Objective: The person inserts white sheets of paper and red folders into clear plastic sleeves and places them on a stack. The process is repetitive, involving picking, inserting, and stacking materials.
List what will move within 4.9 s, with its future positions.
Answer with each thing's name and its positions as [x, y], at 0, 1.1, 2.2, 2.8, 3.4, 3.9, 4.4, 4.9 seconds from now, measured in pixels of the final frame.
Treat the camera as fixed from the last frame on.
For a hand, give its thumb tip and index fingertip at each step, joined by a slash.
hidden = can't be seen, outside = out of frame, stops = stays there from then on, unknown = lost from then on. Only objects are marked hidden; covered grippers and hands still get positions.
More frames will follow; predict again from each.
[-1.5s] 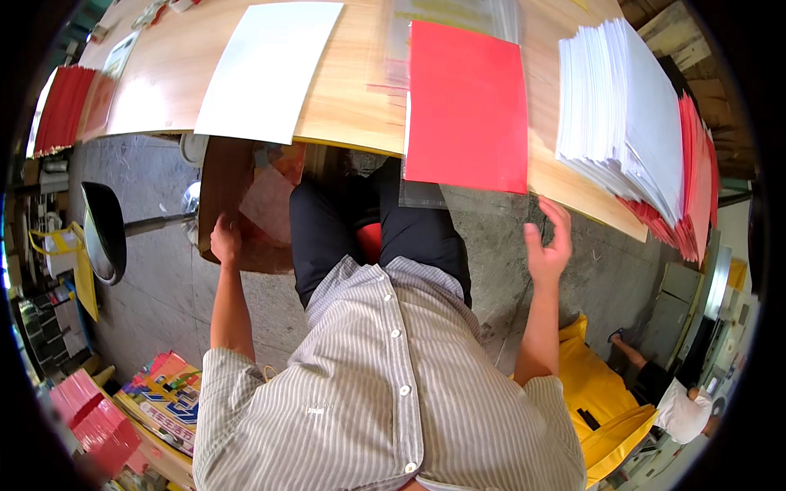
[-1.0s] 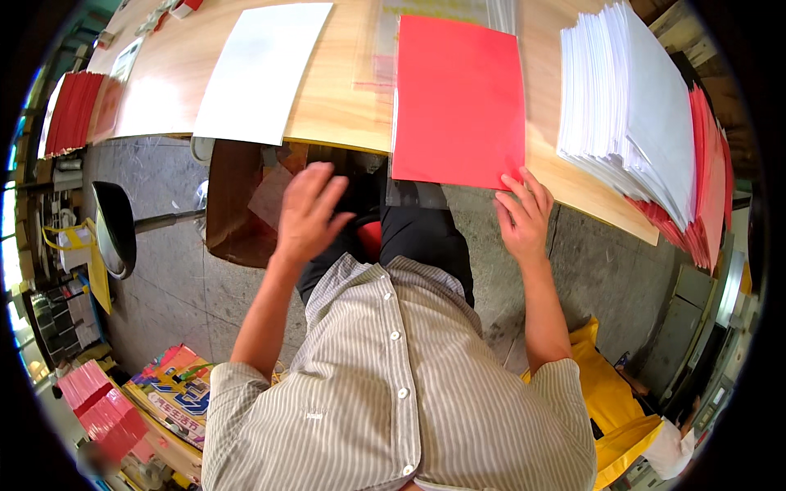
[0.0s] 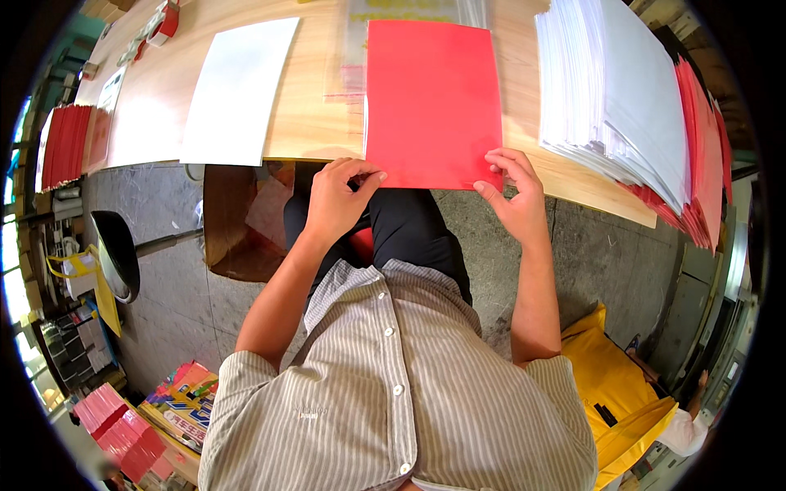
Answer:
red folder in clear sleeve: [434, 106] [433, 101] [453, 51] hidden [709, 152] [708, 149] [710, 154] [710, 154]
left hand: [379, 176]/[375, 170] [408, 199]/[411, 173] [372, 201]/[348, 163] [336, 209]/[331, 182] [334, 207]/[334, 182] [277, 165]/[253, 134] [246, 153]/[245, 141] [243, 155]/[240, 140]
right hand: [480, 179]/[490, 168] [456, 191]/[455, 169] [478, 146]/[466, 147] [727, 206]/[725, 200] [722, 222]/[716, 213] [698, 190]/[707, 173] [634, 254]/[643, 202] [429, 94]/[429, 68]

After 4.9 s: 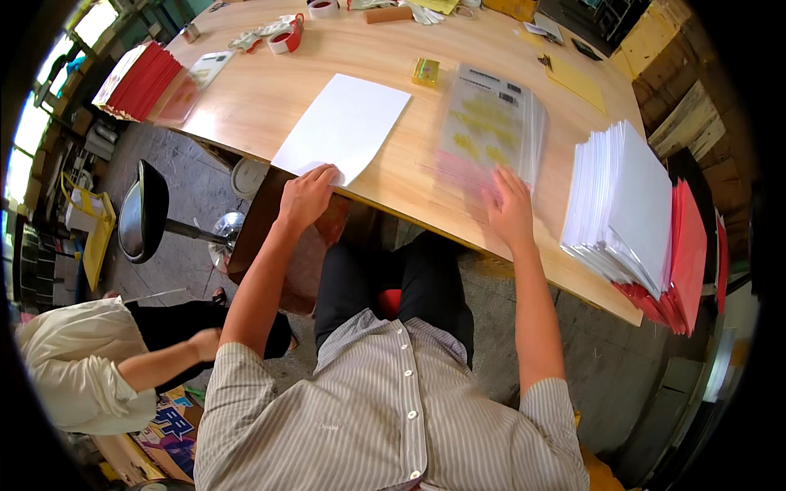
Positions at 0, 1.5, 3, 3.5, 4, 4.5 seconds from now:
clear printed plastic sleeve: [483, 137] [482, 138] [486, 138] [486, 137] [484, 139] [474, 152]
left hand: [331, 185]/[334, 172] [331, 185]/[335, 170] [334, 185]/[336, 169] [336, 186]/[338, 171] [330, 182]/[338, 168] [331, 162]/[334, 152]
right hand: [490, 190]/[496, 170] [427, 168]/[430, 169] [444, 160]/[451, 163] [451, 171]/[454, 171] [454, 178]/[447, 169] [413, 209]/[418, 206]

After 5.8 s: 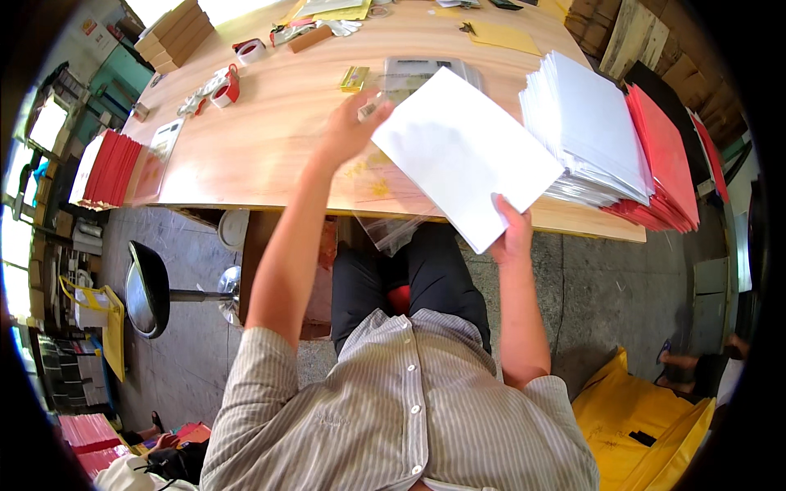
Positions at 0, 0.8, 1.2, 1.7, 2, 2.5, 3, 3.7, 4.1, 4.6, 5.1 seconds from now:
white paper sheets: [467, 156] [494, 246] [505, 255] [521, 277] [523, 281] [520, 284] [518, 286] [514, 287] [525, 289] [514, 288] [513, 289]
clear printed plastic sleeve: [393, 166] [405, 151] [426, 142] [434, 143] [433, 149] [436, 150] stops
left hand: [392, 109]/[377, 94] [388, 188]/[372, 155] [407, 160]/[399, 128] [436, 206]/[430, 176] [433, 220]/[431, 198] [427, 211]/[430, 202] [418, 206]/[429, 199] [430, 214]/[431, 206] [431, 212]/[429, 207] [431, 216]/[434, 207] [422, 212]/[429, 207]
right hand: [495, 195]/[498, 178] [532, 292]/[531, 275] [540, 305]/[540, 288] [547, 323]/[544, 307] [548, 326]/[546, 310] [548, 329]/[547, 312] [550, 330]/[548, 312] [546, 330]/[545, 312] [554, 334]/[552, 316] [546, 333]/[546, 315] [547, 333]/[546, 315]

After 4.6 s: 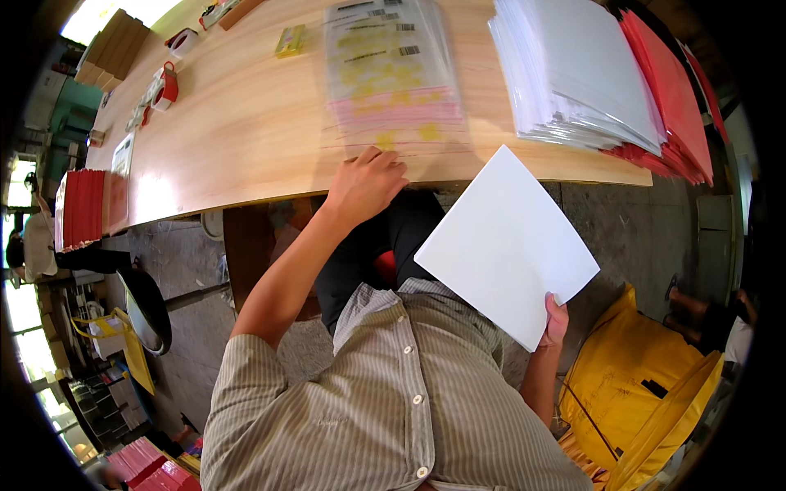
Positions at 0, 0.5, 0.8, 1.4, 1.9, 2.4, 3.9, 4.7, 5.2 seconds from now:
white paper sheets: [508, 245] [508, 246] [508, 247] [514, 246] [518, 245] [509, 253] [493, 257] stops
left hand: [400, 182]/[401, 171] [389, 179]/[396, 172] [397, 181]/[398, 165] [381, 170]/[387, 165] [406, 198]/[404, 187] [412, 181]/[422, 158] [420, 180]/[444, 157] [399, 179]/[402, 173] [401, 171]/[400, 168]

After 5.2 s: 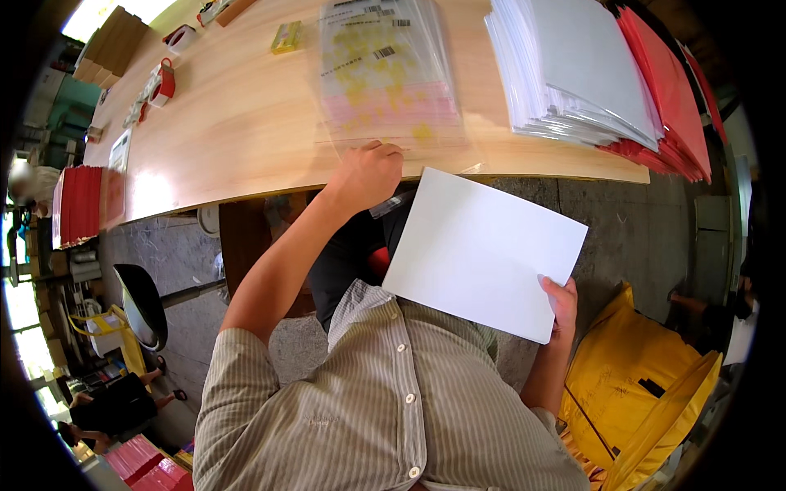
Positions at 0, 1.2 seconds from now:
white paper sheets: [484, 253] [493, 224]
clear printed plastic sleeve: [389, 110] [376, 120]
left hand: [395, 166]/[395, 164] [372, 198]/[381, 190]
right hand: [544, 277]/[542, 261] [548, 261]/[549, 245]

